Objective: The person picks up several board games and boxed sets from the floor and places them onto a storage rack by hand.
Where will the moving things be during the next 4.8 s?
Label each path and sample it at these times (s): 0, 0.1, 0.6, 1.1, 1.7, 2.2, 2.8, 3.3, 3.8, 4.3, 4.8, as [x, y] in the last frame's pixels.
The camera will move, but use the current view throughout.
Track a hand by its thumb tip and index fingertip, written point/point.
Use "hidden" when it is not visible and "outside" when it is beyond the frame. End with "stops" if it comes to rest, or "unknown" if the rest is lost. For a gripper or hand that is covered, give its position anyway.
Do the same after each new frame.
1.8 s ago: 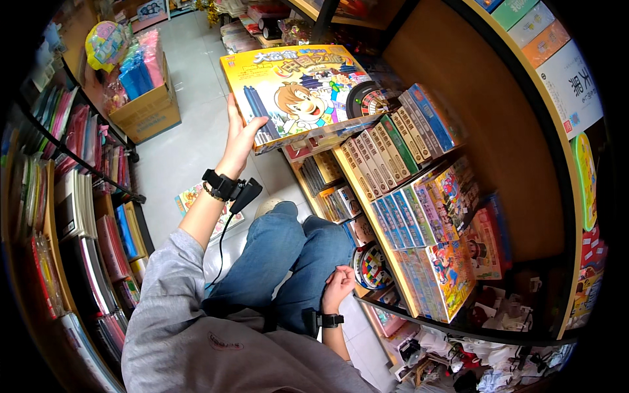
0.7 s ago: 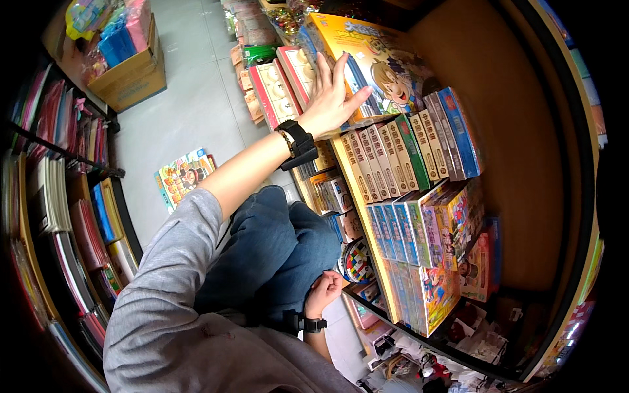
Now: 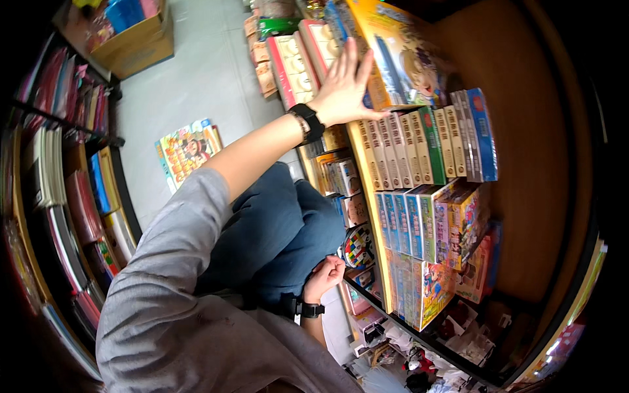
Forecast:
teal-sided cartoon game box: [190, 152] [190, 152] [190, 152] [192, 154] [194, 141] [138, 101] [298, 36] [366, 48] [370, 51] [375, 40] [389, 40]
left hand: [386, 117]/[374, 49] [380, 118]/[370, 51] [192, 177]/[178, 174] [183, 182]/[178, 195] [182, 172]/[187, 174] [151, 165]/[166, 151] [231, 33]/[207, 12] [301, 21]/[286, 18] [307, 12]/[294, 13] outside [366, 60]/[365, 19]
right hand: [332, 259]/[329, 258] [333, 258]/[330, 258] [335, 253]/[333, 253] [274, 175]/[273, 174] [284, 178]/[280, 177] [173, 179]/[192, 148] [356, 126]/[336, 95] [396, 119]/[377, 95] [392, 114]/[372, 91] [379, 93]/[359, 78] [393, 92]/[373, 77]

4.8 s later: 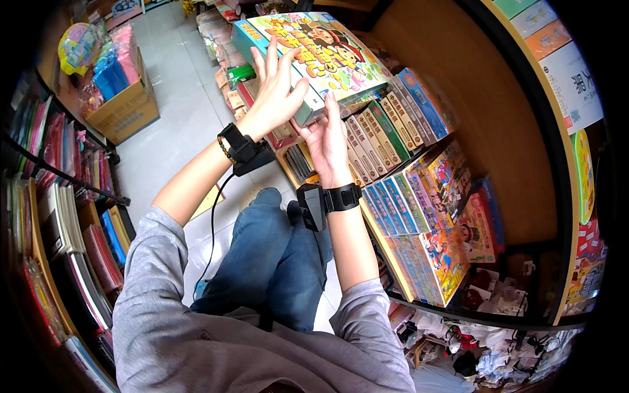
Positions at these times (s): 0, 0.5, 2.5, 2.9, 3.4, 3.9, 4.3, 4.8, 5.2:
teal-sided cartoon game box: [316, 59] [328, 56] [334, 51] [338, 50] [335, 50] [344, 54] [351, 51] [356, 48] [359, 47]
left hand: [305, 80]/[296, 50] [309, 67]/[320, 53] [343, 106]/[346, 76] [343, 105]/[346, 76] [342, 105]/[344, 76] [343, 104]/[352, 76] [351, 104]/[361, 74] [356, 105]/[372, 72] [359, 104]/[375, 73]
right hand: [331, 96]/[316, 91] [320, 245]/[317, 241] [452, 114]/[446, 120] [457, 123]/[448, 127] [452, 122]/[455, 125] [430, 147]/[453, 119] [432, 148]/[454, 117] [432, 149]/[453, 120] [433, 151]/[454, 124]

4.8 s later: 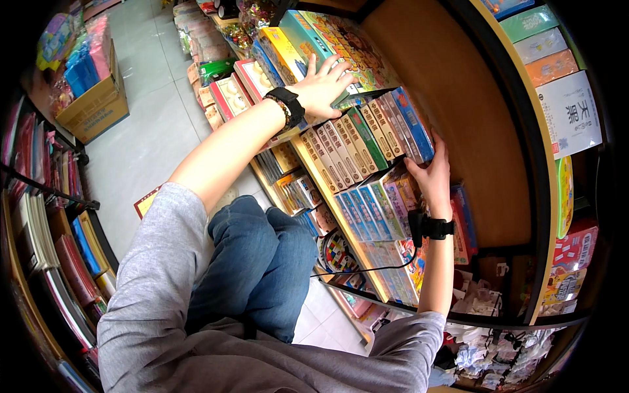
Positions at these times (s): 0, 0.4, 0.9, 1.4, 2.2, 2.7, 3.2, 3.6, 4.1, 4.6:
left hand: [334, 111]/[353, 77] [338, 109]/[356, 79] [339, 105]/[356, 78] [345, 100]/[356, 77] [341, 102]/[354, 78] [343, 102]/[356, 77] [343, 104]/[356, 76] stops

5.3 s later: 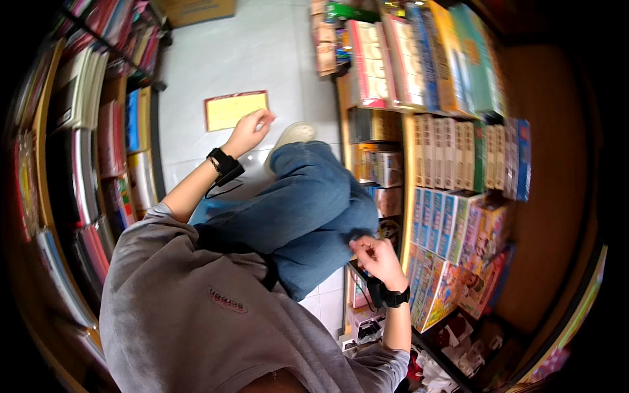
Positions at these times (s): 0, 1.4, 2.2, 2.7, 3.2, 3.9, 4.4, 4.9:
yellow and red folding chess board: [236, 110] [241, 103] [243, 135] [222, 151] [319, 236] [364, 280] [387, 343] [390, 342]
left hand: [270, 125]/[272, 119] [248, 131]/[258, 101] [251, 169]/[268, 127] [246, 185]/[274, 145] [211, 113]/[216, 75] [282, 242]/[266, 212] [275, 284]/[270, 252] [286, 296]/[277, 272]
right hand: [355, 246]/[359, 248] [357, 304]/[354, 306] [354, 213]/[352, 213] [280, 168]/[289, 149] [344, 286]/[367, 272] [392, 308]/[415, 293] [384, 299]/[397, 276] [390, 307]/[395, 280]

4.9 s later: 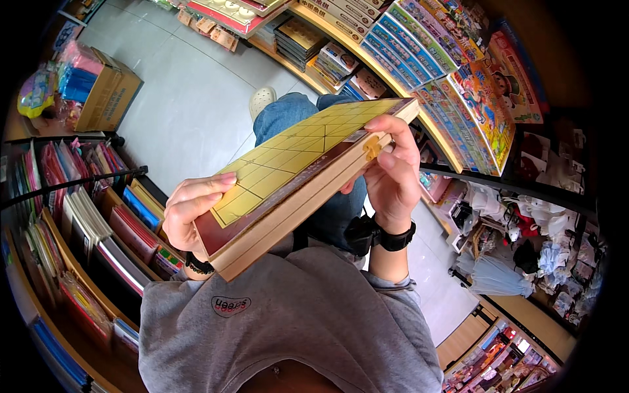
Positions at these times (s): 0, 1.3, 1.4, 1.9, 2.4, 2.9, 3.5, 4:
yellow and red folding chess board: [300, 177] [167, 62] [130, 34] outside outside outside outside hidden
left hand: [232, 216]/[212, 199] [109, 141]/[108, 130] [85, 124]/[93, 110] outside outside outside outside [282, 167]/[289, 163]
right hand: [387, 156]/[367, 122] [335, 145]/[328, 112] [337, 144]/[326, 125] [327, 156]/[315, 143] [334, 155]/[318, 144] [338, 150]/[318, 133] [340, 148]/[318, 132] [338, 161]/[329, 159]

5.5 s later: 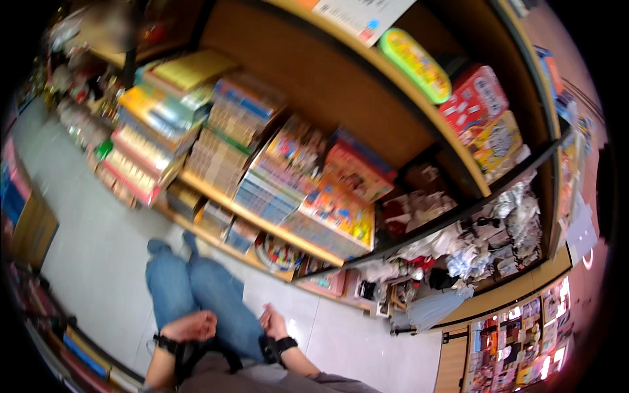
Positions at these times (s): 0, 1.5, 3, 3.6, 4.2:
round multicolored ludo game case: [280, 252] [275, 252] [262, 301] stops
left hand: [199, 314]/[210, 321] [191, 315]/[207, 319] [190, 313]/[203, 310] [154, 312]/[165, 307] [169, 307]/[180, 302]
right hand: [267, 300]/[265, 309] [273, 259]/[266, 261] [270, 312]/[264, 313] [267, 318]/[261, 320] [252, 309]/[245, 315]

